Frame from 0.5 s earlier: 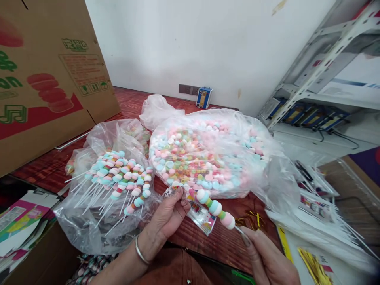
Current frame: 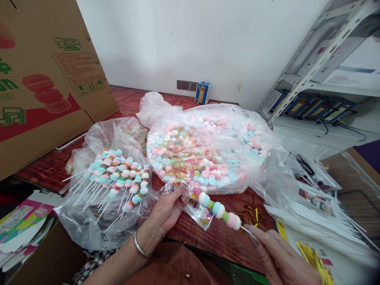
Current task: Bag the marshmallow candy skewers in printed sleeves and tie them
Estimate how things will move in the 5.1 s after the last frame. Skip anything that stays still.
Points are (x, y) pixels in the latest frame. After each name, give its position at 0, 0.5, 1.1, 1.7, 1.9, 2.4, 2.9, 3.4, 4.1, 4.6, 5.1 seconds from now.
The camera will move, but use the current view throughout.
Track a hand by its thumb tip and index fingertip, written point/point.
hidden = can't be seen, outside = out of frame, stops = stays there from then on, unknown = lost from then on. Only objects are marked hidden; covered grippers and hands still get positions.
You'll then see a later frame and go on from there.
pastel marshmallow skewer: (218, 210) (206, 215) (198, 205) (199, 204) (199, 204) (202, 203) (203, 203) (207, 201) (209, 206) (207, 189) (203, 194)
clear printed candy sleeve: (181, 190) (184, 186) (186, 183) (186, 182) (187, 183) (189, 181) (191, 182) (204, 192) (207, 201) (207, 188) (202, 193)
left hand: (186, 185)/(181, 187) (191, 183)/(190, 181) (194, 175)/(192, 175) (193, 174)/(196, 177) (193, 174)/(195, 181) (194, 177)/(200, 187) (196, 176)/(202, 183) (212, 186)/(214, 196) (212, 182)/(212, 186) (221, 197)/(223, 200) (220, 211)/(227, 208)
right hand: (254, 245)/(243, 228) (229, 241)/(220, 254) (214, 234)/(210, 238) (212, 228)/(211, 241) (215, 233)/(211, 236) (215, 227)/(214, 240) (218, 225)/(210, 238) (215, 221)/(210, 230) (221, 228)/(217, 247) (221, 226)/(212, 227) (220, 218)/(216, 223)

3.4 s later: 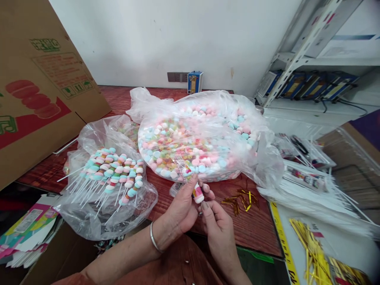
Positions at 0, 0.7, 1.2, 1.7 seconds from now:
pastel marshmallow skewer: (195, 187) (196, 191) (195, 176) (192, 182)
clear printed candy sleeve: (191, 179) (194, 187) (194, 175) (191, 180)
left hand: (197, 172)/(202, 182) (197, 169)/(199, 172) (206, 181)/(209, 185) (207, 195)/(215, 192)
right hand: (204, 205)/(200, 214) (208, 211)/(205, 228) (208, 209)/(202, 211) (207, 202)/(205, 206)

